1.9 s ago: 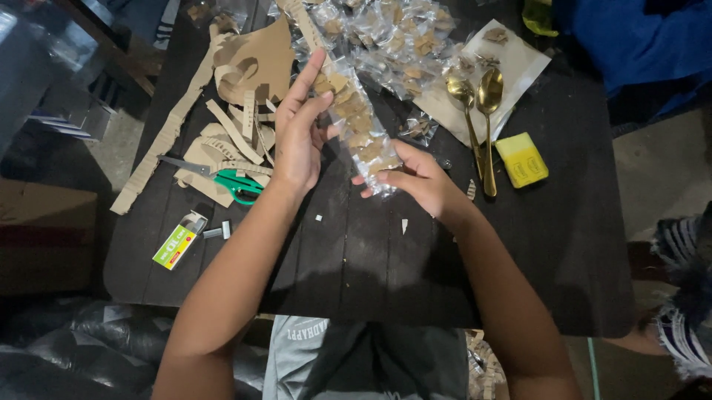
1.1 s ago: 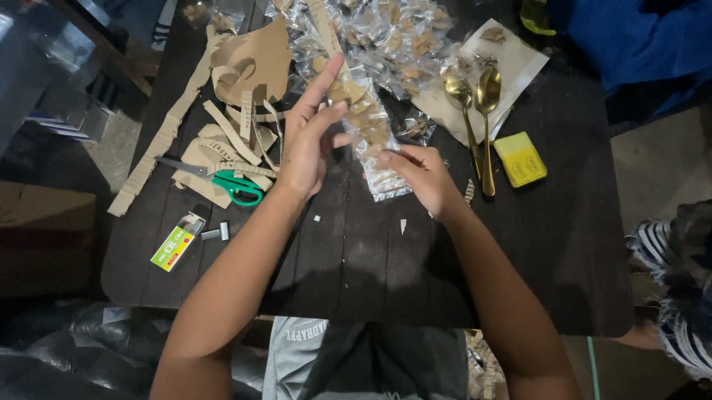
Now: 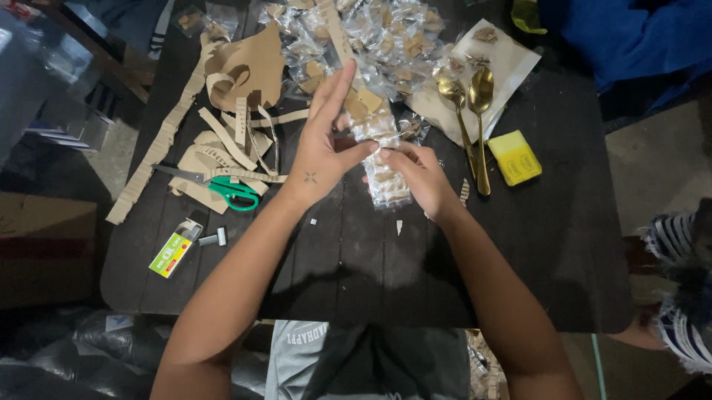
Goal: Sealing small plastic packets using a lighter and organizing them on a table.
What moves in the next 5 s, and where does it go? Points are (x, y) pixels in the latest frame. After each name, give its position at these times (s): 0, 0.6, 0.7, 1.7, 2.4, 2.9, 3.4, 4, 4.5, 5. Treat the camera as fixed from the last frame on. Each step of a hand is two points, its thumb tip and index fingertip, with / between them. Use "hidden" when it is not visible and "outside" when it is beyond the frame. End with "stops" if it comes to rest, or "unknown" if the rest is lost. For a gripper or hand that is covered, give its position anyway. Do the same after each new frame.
cardboard strip with attached snack packets: (374, 131) (382, 133) (380, 144) (356, 149) (361, 150) (361, 157) (361, 164) (366, 173) stops
small purple stapler: hidden hidden hidden (395, 158) (401, 182) stops
small clear snack packet: (412, 127) (412, 127) (412, 127) (412, 127) (412, 127) (405, 129) (409, 134) (412, 146) (406, 148) (406, 148)
left hand: (372, 141)/(351, 63) (394, 152)/(356, 66) (382, 137)/(347, 63) (350, 130)/(352, 68) (355, 126)/(350, 67) (363, 124)/(362, 77) (366, 133)/(368, 89) (371, 136)/(379, 96) (363, 132)/(369, 91) (365, 129)/(375, 97)
right hand: (380, 152)/(366, 151) (391, 151)/(374, 155) (385, 146)/(376, 159) (382, 175)/(395, 142) (402, 158)/(407, 135) (411, 139)/(411, 135) (405, 148)/(397, 144) (414, 128)/(415, 120) (392, 166)/(400, 131) (406, 144)/(402, 150)

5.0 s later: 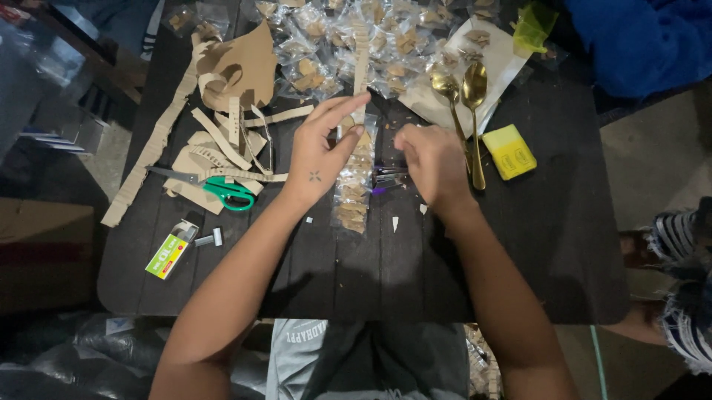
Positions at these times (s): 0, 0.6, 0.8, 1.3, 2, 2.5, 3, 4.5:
cardboard strip with attached snack packets: (355, 169) (358, 175) (359, 178) (375, 202) (379, 191) (370, 183) (376, 202) (378, 205)
small purple stapler: (389, 179) (389, 179) (389, 179) (389, 179) (389, 179) (395, 169) (397, 154) (399, 153)
small clear snack packet: (400, 144) (400, 148) (389, 141) (391, 162) (386, 151) (373, 145) hidden hidden
left hand: (359, 127)/(367, 94) (363, 132)/(376, 107) (366, 135)/(379, 106) (405, 165)/(411, 121) (392, 155)/(406, 116) (371, 141)/(383, 104) (385, 156)/(406, 121) (395, 163)/(406, 120)
right hand: (401, 141)/(397, 146) (394, 135)/(400, 112) (392, 133)/(395, 127) (399, 139)/(407, 140) (396, 140)/(408, 112) (374, 190)/(394, 171) (393, 180)/(401, 148) (393, 128)/(389, 146)

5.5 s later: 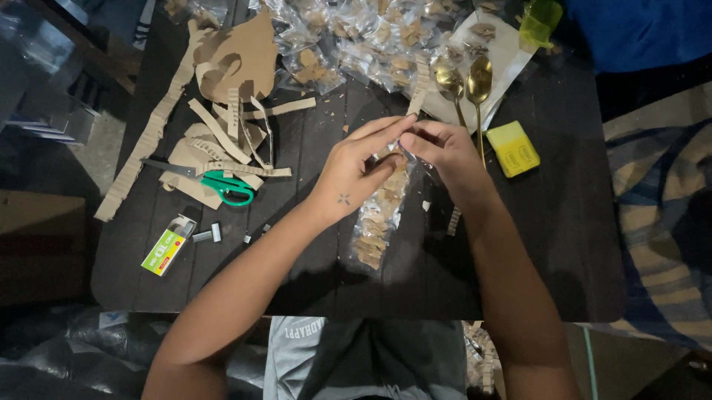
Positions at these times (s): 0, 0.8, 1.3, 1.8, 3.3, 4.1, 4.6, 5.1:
cardboard strip with attached snack packets: (385, 202) (354, 166) (354, 163) (356, 166) (368, 183) (368, 197) (369, 197) (335, 154)
small purple stapler: (417, 148) (392, 158) (397, 159) (397, 159) (405, 157) (407, 146) (410, 140) (401, 139)
small clear snack packet: hidden hidden (401, 84) (405, 123) (386, 138) hidden hidden hidden
left hand: (404, 158)/(415, 116) (366, 120)/(360, 65) (366, 121)/(363, 71) (360, 119)/(363, 71) (375, 136)/(387, 99) (388, 146)/(411, 115) (388, 151)/(410, 118) (316, 101)/(312, 58)
right hand: (392, 133)/(393, 141) (377, 157)/(390, 115) (398, 104)/(397, 81) (406, 113)/(415, 103) (383, 173)/(402, 154) (389, 168)/(400, 137) (384, 148)/(398, 132) (387, 154)/(398, 122)

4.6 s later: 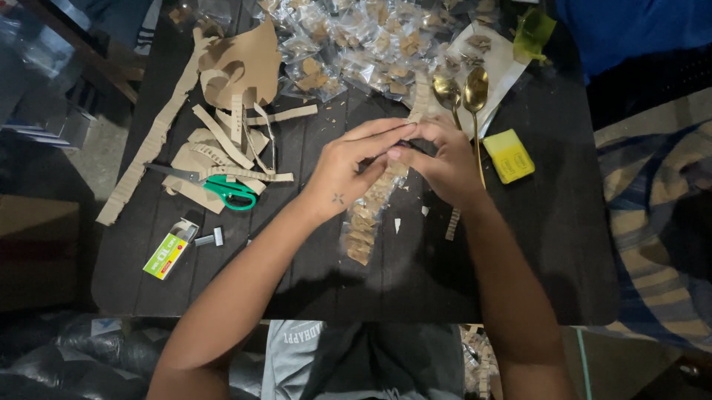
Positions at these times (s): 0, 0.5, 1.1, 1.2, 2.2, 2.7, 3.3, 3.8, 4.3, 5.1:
cardboard strip with attached snack packets: (374, 201) (340, 160) (348, 158) (349, 159) (355, 192) (354, 183) (355, 189) (355, 193) (374, 206) (371, 193)
small purple stapler: (416, 147) (405, 145) (397, 156) (397, 156) (397, 156) (397, 156) (397, 156) hidden hidden (412, 159)
small clear snack packet: hidden (397, 86) (397, 86) (396, 86) (401, 128) (397, 126) (405, 137) (388, 153) (395, 159) (387, 150)
left hand: (392, 156)/(415, 125) (322, 108)/(320, 67) (336, 111)/(340, 69) (338, 114)/(342, 72) (378, 127)/(384, 116) (364, 123)/(373, 93) (367, 133)/(383, 105) (368, 134)/(386, 104) (399, 153)/(412, 122) (382, 141)/(397, 109)
right hand: (388, 154)/(401, 138) (389, 160)/(400, 129) (379, 129)/(396, 101) (383, 128)/(402, 100) (390, 128)/(415, 91) (396, 135)/(404, 113) (412, 127)/(417, 125) (393, 148)/(401, 135) (397, 141)/(416, 136) (404, 163)/(399, 121)

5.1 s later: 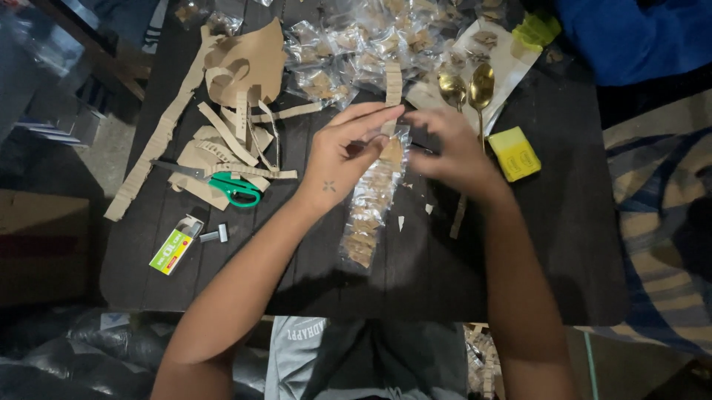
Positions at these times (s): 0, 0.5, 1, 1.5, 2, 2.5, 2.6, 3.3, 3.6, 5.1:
cardboard strip with attached snack packets: (374, 191) (374, 196) (376, 207) (370, 203) (344, 155) (355, 170) (359, 172) (377, 195) (374, 197) (319, 133)
small purple stapler: (416, 157) (430, 136) (424, 150) (416, 142) (390, 171) stops
small clear snack packet: hidden hidden hidden hidden (413, 92) (414, 99) (417, 100) (398, 138) (393, 143) hidden
left hand: (385, 139)/(400, 106) (388, 143)/(411, 115) (397, 152)/(418, 129) (398, 152)/(416, 126) (326, 99)/(320, 59) (350, 112)/(353, 76) (353, 114)/(361, 77) (373, 144)/(399, 112) (388, 138)/(399, 108) (268, 70)/(239, 40)
right hand: (408, 161)/(403, 119) (411, 164)/(414, 124) (398, 173)/(405, 145) (390, 153)/(395, 139) (380, 133)/(389, 101) (409, 112)/(414, 91) (417, 113)/(420, 103) (405, 124)/(411, 124) (398, 130)/(407, 131) (359, 223)/(336, 144)

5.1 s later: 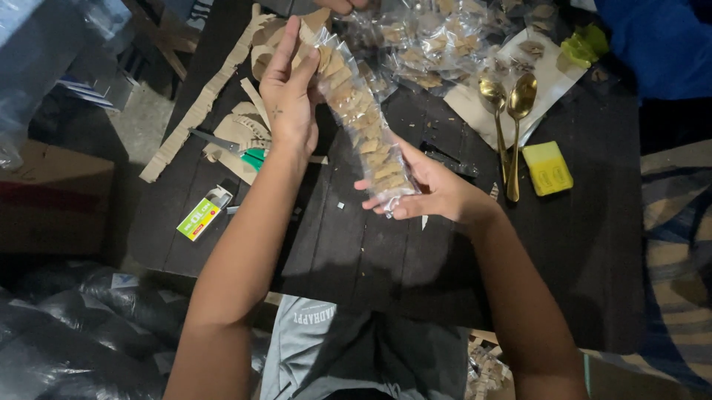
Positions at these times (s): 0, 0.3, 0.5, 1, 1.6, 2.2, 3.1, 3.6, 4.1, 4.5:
cardboard strip with attached snack packets: (360, 120) (357, 114) (358, 113) (363, 118) (369, 125) (373, 124) (386, 138) (394, 147) (395, 151) (399, 154)
left hand: (317, 52)/(293, 19) (316, 52)/(292, 23) (316, 51)/(293, 21) (323, 56)/(302, 23) (328, 55)/(311, 20) (343, 63)/(327, 24) (366, 79)/(354, 40) (373, 82)/(365, 44) (377, 82)/(370, 43) (378, 83)/(371, 45)
right hand: (391, 213)/(376, 133) (390, 189)/(370, 151) (388, 197)/(371, 148) (392, 189)/(370, 157) (386, 178)/(378, 155) (382, 184)/(379, 137) (388, 168)/(374, 150) (393, 162)/(379, 149) (391, 159)/(378, 155) (393, 166)/(381, 153)

